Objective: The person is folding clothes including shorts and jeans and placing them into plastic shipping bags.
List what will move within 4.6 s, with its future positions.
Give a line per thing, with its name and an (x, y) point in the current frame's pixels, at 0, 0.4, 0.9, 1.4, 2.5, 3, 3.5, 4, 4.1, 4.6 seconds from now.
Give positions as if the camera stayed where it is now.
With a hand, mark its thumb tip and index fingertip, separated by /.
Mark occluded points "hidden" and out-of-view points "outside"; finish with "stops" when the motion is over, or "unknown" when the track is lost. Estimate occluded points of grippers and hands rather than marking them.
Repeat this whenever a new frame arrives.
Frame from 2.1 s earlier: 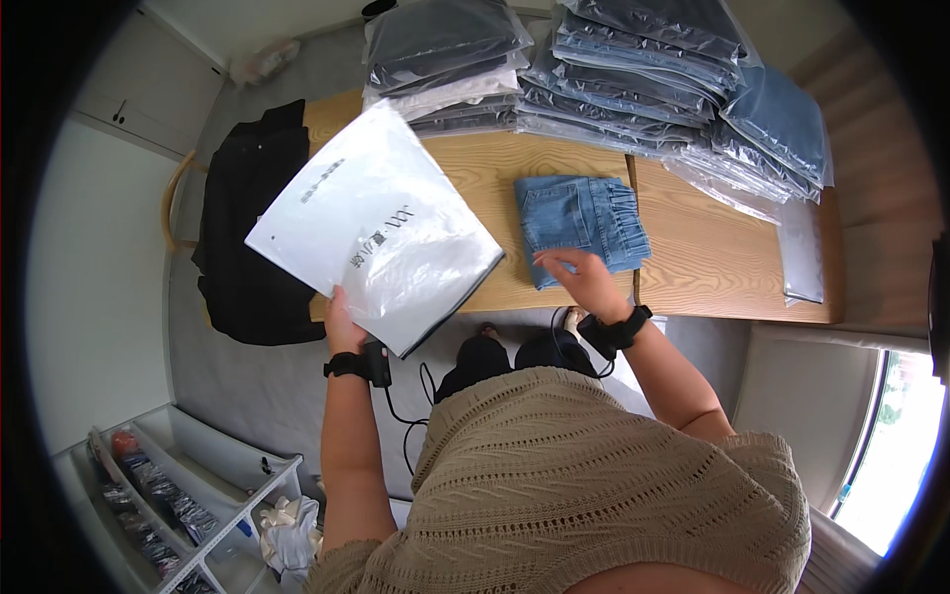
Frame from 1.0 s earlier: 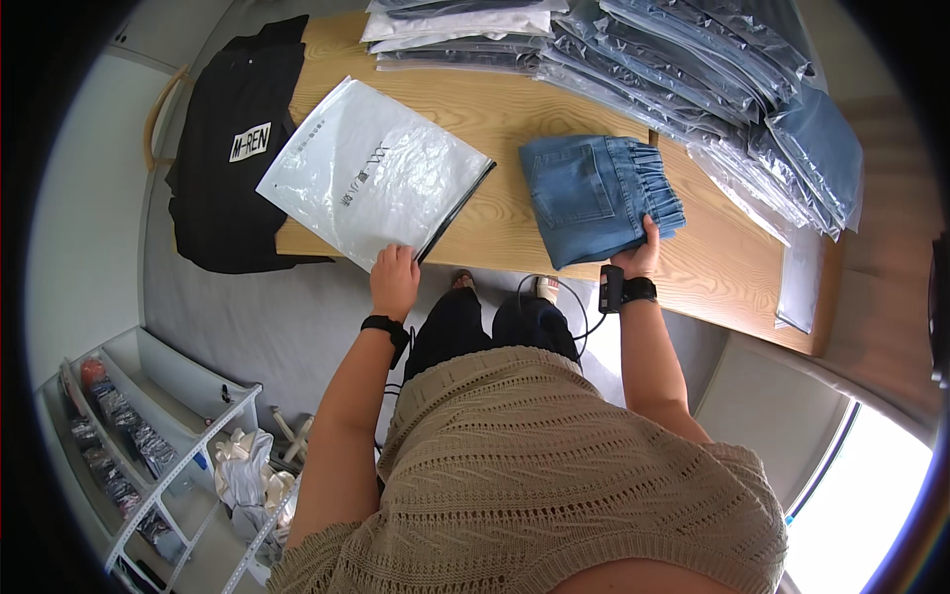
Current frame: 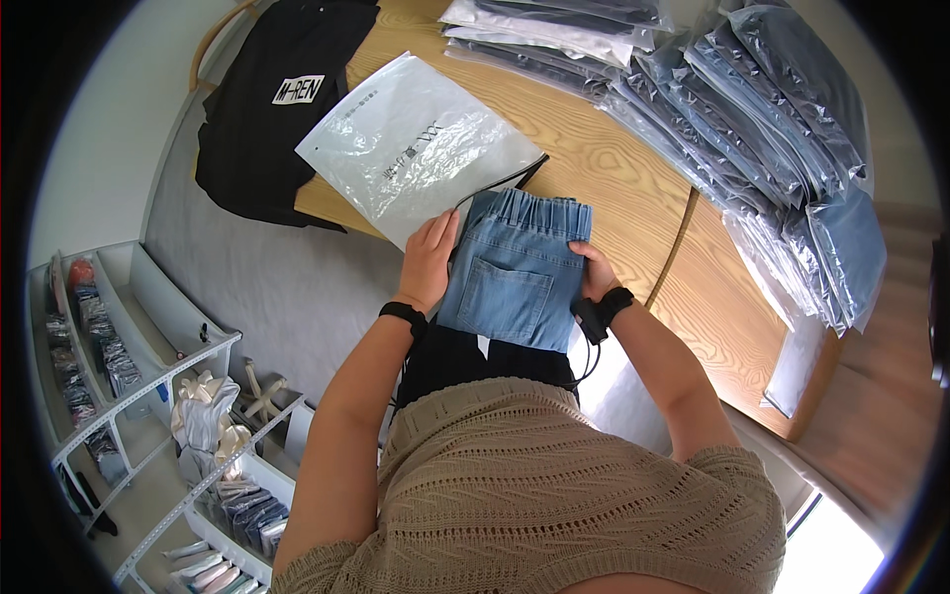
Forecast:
white and clear plastic zip bag: (419, 151) (415, 150) (417, 137) (425, 130) (422, 121) (433, 122) (427, 120) (421, 124) (409, 129) (392, 128)
folded blue denim shorts: (517, 270) (512, 259) (520, 228) (513, 226) hidden (502, 219) (492, 224) (498, 204) (489, 206) (471, 205)
left hand: (441, 246)/(457, 212) (441, 244)/(455, 214) (433, 244)/(449, 215) (422, 240)/(417, 222) (417, 223)/(430, 224) (419, 226)/(427, 225) (414, 216)/(437, 206) (430, 233)/(435, 240) (424, 238)/(428, 244) (402, 243)/(400, 247)
right hand: (571, 245)/(549, 240) (563, 223)/(544, 223) (578, 204)/(562, 204) (578, 205)/(562, 203) unknown

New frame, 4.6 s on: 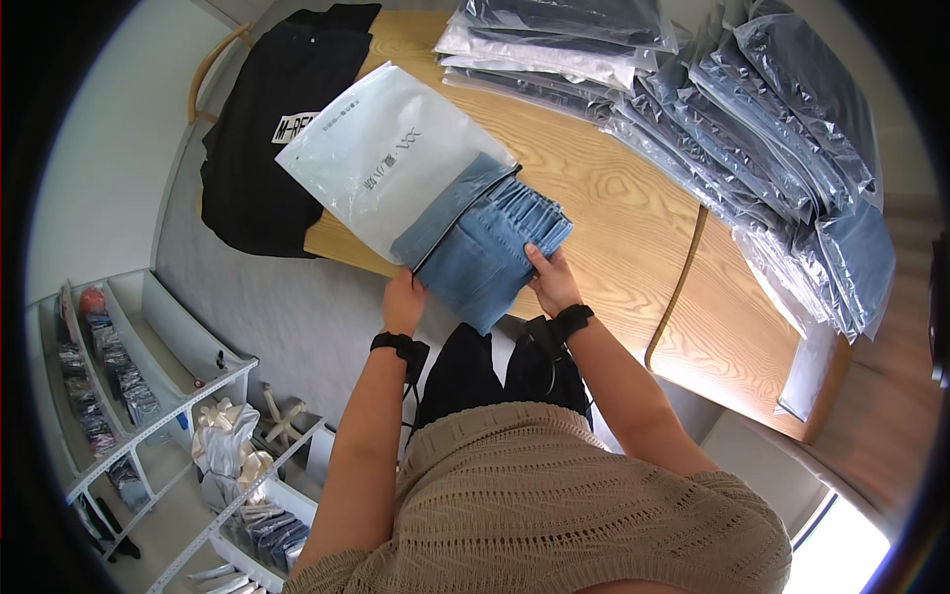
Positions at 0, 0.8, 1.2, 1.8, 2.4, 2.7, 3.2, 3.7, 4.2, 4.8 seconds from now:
white and clear plastic zip bag: (398, 160) (390, 166) (399, 165) (399, 159) (357, 179) (367, 172) (374, 155) (379, 151) (371, 154) (368, 153)
folded blue denim shorts: (481, 241) (461, 248) (446, 252) (445, 250) (415, 238) (422, 231) (409, 225) (400, 214) stops
left hand: (415, 277)/(413, 280) (432, 298)/(433, 296) (423, 289)/(418, 281) (374, 273)/(385, 277) (374, 286)/(380, 298) (471, 284)/(461, 257) (448, 257)/(455, 231) (394, 270)/(389, 252) (385, 258)/(386, 248) (355, 278)/(361, 287)
right hand: (530, 245)/(534, 234) (522, 227)/(535, 210) (497, 249)/(495, 226) (471, 313)/(443, 288) (451, 285)/(431, 273) (486, 168)/(494, 173) (480, 186)/(485, 198) (457, 265)/(450, 243) (436, 259)/(412, 236) (470, 193)/(473, 184)

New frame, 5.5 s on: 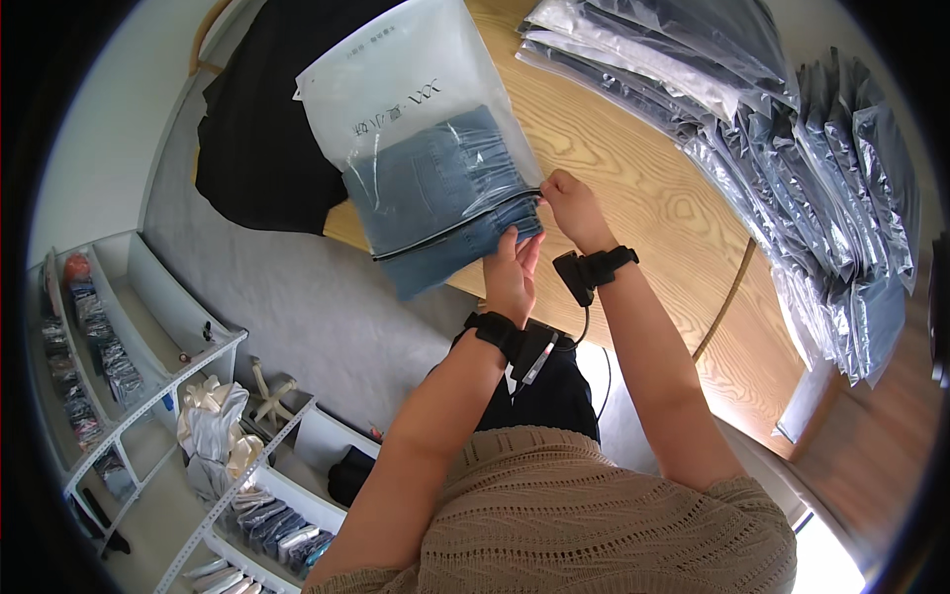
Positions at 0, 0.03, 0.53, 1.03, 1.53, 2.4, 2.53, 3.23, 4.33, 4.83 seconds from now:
white and clear plastic zip bag: (419, 125) (419, 123) (444, 111) (450, 102) (437, 108) (416, 117) (423, 128) (651, 322) (600, 274) (599, 270)
folded blue denim shorts: (441, 198) (439, 197) (440, 178) (447, 170) (442, 179) (435, 163) (437, 173) (679, 369) (627, 238) (630, 236)
left hand: (513, 227)/(523, 228) (509, 226)/(518, 225) (504, 219)/(509, 217) (427, 241)/(430, 244) (366, 217)/(374, 228) (367, 247)/(376, 253) (356, 249)/(364, 256) (447, 217)/(402, 285) (471, 300)/(462, 307) (553, 250)/(523, 251)
right hand: (544, 182)/(545, 191) (544, 184)/(545, 193) (539, 203)/(541, 207) (538, 205)/(560, 184) (436, 234)/(437, 228) (532, 174)/(528, 188) (537, 185)/(533, 201) (824, 375)/(809, 399) (619, 382)/(615, 382) (635, 302)/(625, 295)

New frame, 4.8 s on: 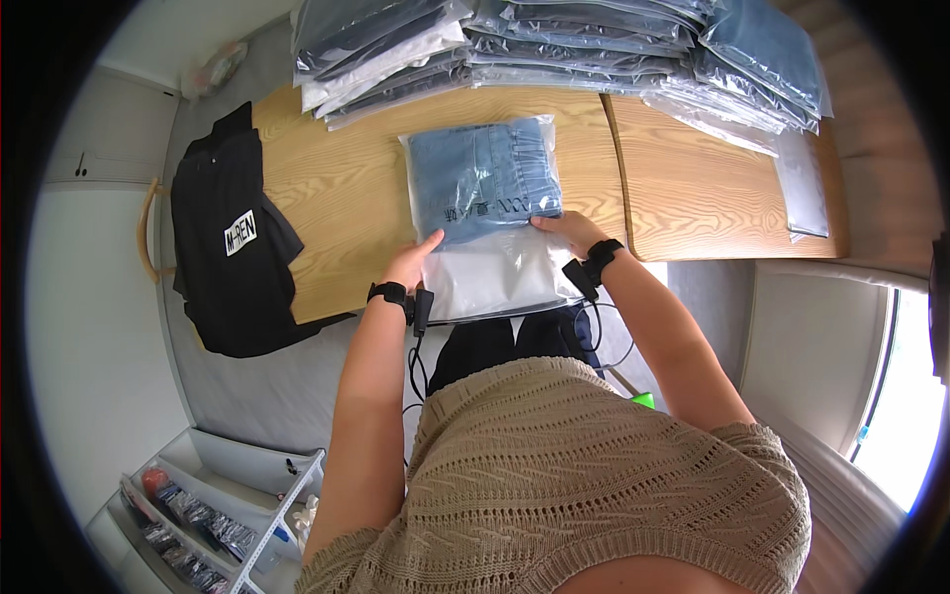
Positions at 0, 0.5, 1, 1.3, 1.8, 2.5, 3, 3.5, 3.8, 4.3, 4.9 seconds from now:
white and clear plastic zip bag: (490, 220) (488, 233) (490, 226) (491, 231) (486, 235) (480, 214) (489, 206) (491, 208) (489, 193) (484, 194) (487, 202)
folded blue denim shorts: (484, 178) (482, 198) (479, 185) (482, 192) (478, 193) (478, 193) (484, 186) (485, 188) (481, 175) (482, 186) (482, 186)
left hand: (438, 233)/(433, 249) (427, 230)/(431, 233) (436, 242)/(434, 246) (443, 253)/(446, 260) (401, 272)/(402, 245) (412, 260)/(416, 271) (410, 237)/(422, 256) (416, 241)/(427, 252) (462, 228)/(457, 202) (484, 228)/(478, 193) (485, 229)/(480, 193)
right hand: (530, 220)/(528, 221) (545, 213)/(547, 215) (552, 236)/(550, 234) (580, 249)/(582, 230) (567, 253)/(534, 240) (559, 253)/(546, 237) (572, 208)/(567, 227) (487, 231)/(482, 202) (484, 217)/(480, 187) (502, 228)/(487, 197) (504, 229)/(490, 199)

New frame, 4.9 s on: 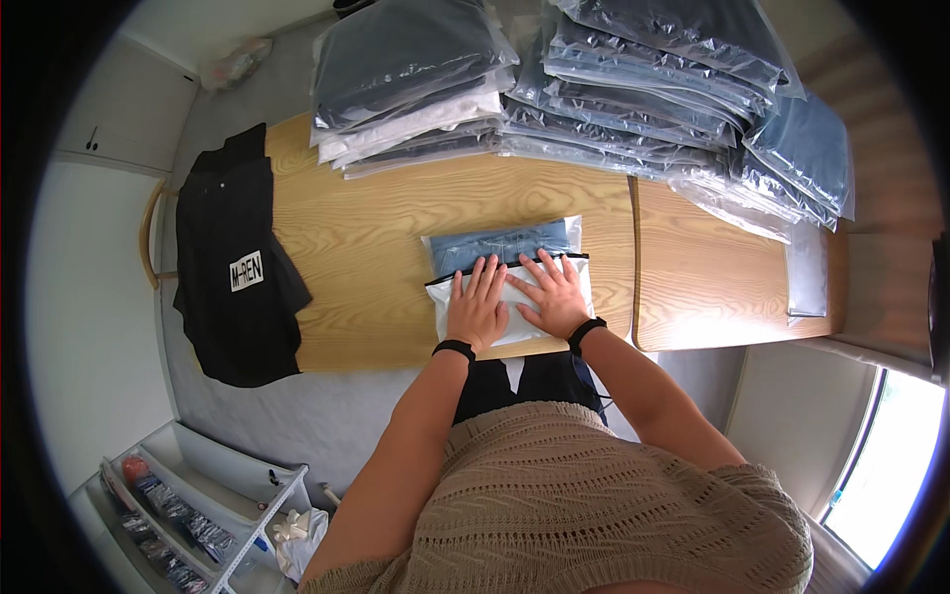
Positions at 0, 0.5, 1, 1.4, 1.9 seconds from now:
white and clear plastic zip bag: (506, 279) (506, 277) (504, 307) (504, 263) (503, 288)
folded blue denim shorts: (503, 261) (503, 256) (504, 302) (504, 259) (503, 286)
left hand: (500, 304)/(500, 267) (471, 345)/(467, 310) (433, 333)/(401, 277) (447, 292)/(425, 255) (446, 298)/(428, 303)
right hand: (519, 307)/(510, 276) (563, 293)/(571, 267) (600, 299)/(588, 288) (563, 292)/(579, 256) (566, 278)/(569, 276)

